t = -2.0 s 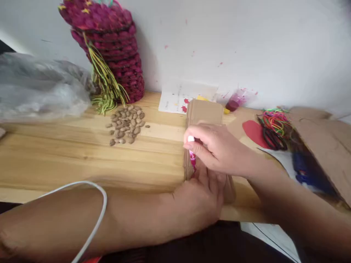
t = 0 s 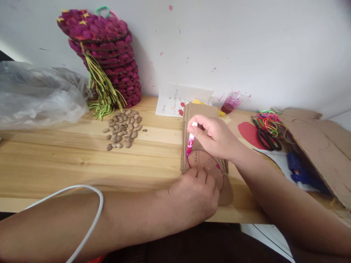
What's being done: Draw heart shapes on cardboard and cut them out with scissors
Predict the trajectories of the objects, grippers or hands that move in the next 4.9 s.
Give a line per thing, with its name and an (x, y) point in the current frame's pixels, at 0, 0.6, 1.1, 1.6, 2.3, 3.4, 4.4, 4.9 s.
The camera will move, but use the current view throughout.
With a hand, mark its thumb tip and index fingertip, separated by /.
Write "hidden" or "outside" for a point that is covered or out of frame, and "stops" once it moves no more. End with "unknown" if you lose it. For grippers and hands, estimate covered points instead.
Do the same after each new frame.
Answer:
pink and white marker: (191, 140) (193, 137) (205, 135) (201, 137) (224, 142) (251, 179) (246, 169) (228, 148)
left hand: (213, 189)/(214, 175) (213, 190)/(214, 176) (210, 189)/(212, 178) (210, 188)/(212, 176) (208, 188)/(212, 176) (203, 186)/(208, 178) stops
right hand: (189, 126)/(191, 133) (192, 124)/(195, 132) (207, 123)/(208, 130) (203, 125)/(204, 132) (230, 132)/(227, 138) (261, 179)/(257, 181) (248, 160)/(246, 168) (228, 135)/(231, 145)

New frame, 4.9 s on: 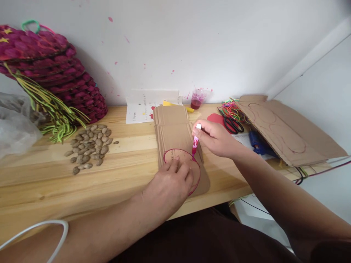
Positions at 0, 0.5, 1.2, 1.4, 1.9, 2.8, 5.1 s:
pink and white marker: (196, 141) (200, 147) (196, 143) (193, 142) (186, 138) (168, 136) (215, 161)
left hand: (185, 181)/(188, 172) (185, 182)/(188, 172) (184, 180)/(188, 173) (185, 181)/(188, 173) (185, 181)/(188, 174) (188, 181)/(191, 170) (179, 175)/(184, 175)
right hand: (193, 129)/(198, 137) (196, 137)/(202, 146) (191, 132)/(198, 140) (188, 131)/(196, 137) (180, 128)/(186, 133) (160, 127)/(169, 131) (215, 154)/(216, 161)

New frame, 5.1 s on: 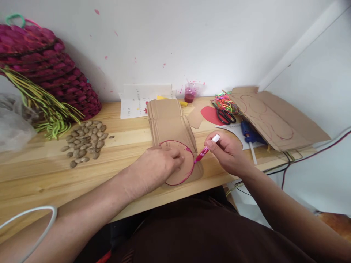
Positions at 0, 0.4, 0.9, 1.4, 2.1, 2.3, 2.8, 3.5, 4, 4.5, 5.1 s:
pink and white marker: (206, 149) (205, 145) (208, 152) (205, 173) (196, 186) (194, 188) (192, 188) (204, 174) (208, 167) (195, 183) (172, 184)
right hand: (207, 142)/(208, 148) (205, 137)/(207, 143) (206, 150)/(206, 153) (203, 174)/(202, 178) (196, 188)/(194, 194) (195, 189)/(191, 193) (192, 191)/(189, 193) (206, 172)/(205, 175) (208, 166)/(208, 169) (197, 184)/(193, 186) (173, 187)/(171, 188)

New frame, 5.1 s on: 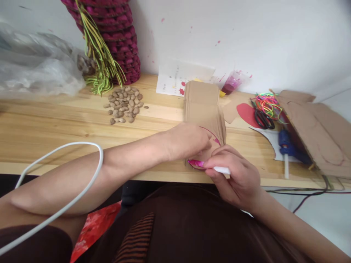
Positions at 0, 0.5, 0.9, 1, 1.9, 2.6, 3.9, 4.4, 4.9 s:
pink and white marker: (208, 166) (215, 173) (223, 177) (224, 177) (228, 174) (222, 173) (212, 155) (216, 145) (210, 145)
left hand: (207, 149)/(211, 155) (203, 146)/(203, 152) stops
right hand: (207, 169)/(206, 169) (214, 176)/(212, 177) (223, 180)/(221, 181) (225, 180)/(224, 182) (228, 177)/(226, 178) (221, 175)/(220, 176) (213, 154)/(212, 156) (214, 144)/(212, 144) (208, 144)/(207, 145)

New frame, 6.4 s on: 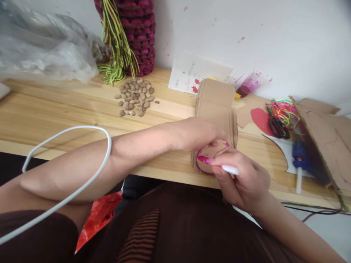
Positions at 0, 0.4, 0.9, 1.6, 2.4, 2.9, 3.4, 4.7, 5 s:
pink and white marker: (216, 164) (221, 163) (217, 169) (217, 165) (263, 161) (267, 164) (265, 159) (256, 113) (253, 95)
cardboard heart template: (212, 152) (212, 152) (212, 152) (212, 152) (212, 152) (212, 152) (211, 150) (218, 124) (210, 102)
long cardboard sheet: (216, 123) (216, 123) (216, 123) (216, 123) (216, 123) (216, 123) (216, 123) (216, 123) (213, 134)
left hand: (217, 147)/(224, 149) (214, 146)/(226, 148) (211, 145)/(225, 146) (215, 147)/(224, 150) (212, 122)/(212, 126) (210, 137)/(207, 135) (211, 136)/(211, 124) (221, 115)/(212, 101) (206, 93)/(196, 82)
right hand: (213, 167)/(212, 169) (218, 165)/(216, 165) (214, 173)/(213, 174) (213, 168)/(212, 169) (282, 149)/(270, 157) (285, 151)/(274, 160) (284, 146)/(271, 155) (281, 103)/(265, 114) (269, 82)/(258, 99)

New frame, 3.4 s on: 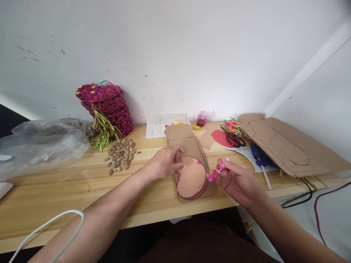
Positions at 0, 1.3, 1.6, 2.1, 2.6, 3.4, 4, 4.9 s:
pink and white marker: (218, 171) (199, 143) (199, 129) (196, 134) (195, 138) (194, 142) (202, 145) (200, 154)
cardboard heart template: (191, 177) (187, 154) (175, 141) (171, 145) (170, 143) (169, 145) (167, 133) (194, 130)
long cardboard sheet: (186, 156) (186, 156) (189, 162) (188, 164) (186, 164) (183, 164) stops
left hand: (184, 166)/(183, 156) (182, 149)/(177, 139) (169, 138)/(162, 131) (167, 140)/(163, 133) (168, 138)/(159, 133) (166, 143)/(161, 132) (161, 136)/(157, 134) (187, 136)/(180, 136)
right hand: (221, 158)/(222, 166) (205, 135)/(205, 141) (202, 121)/(204, 130) (200, 127)/(200, 134) (197, 131)/(199, 137) (195, 135)/(199, 139) (198, 136)/(202, 140) (196, 141)/(196, 144)

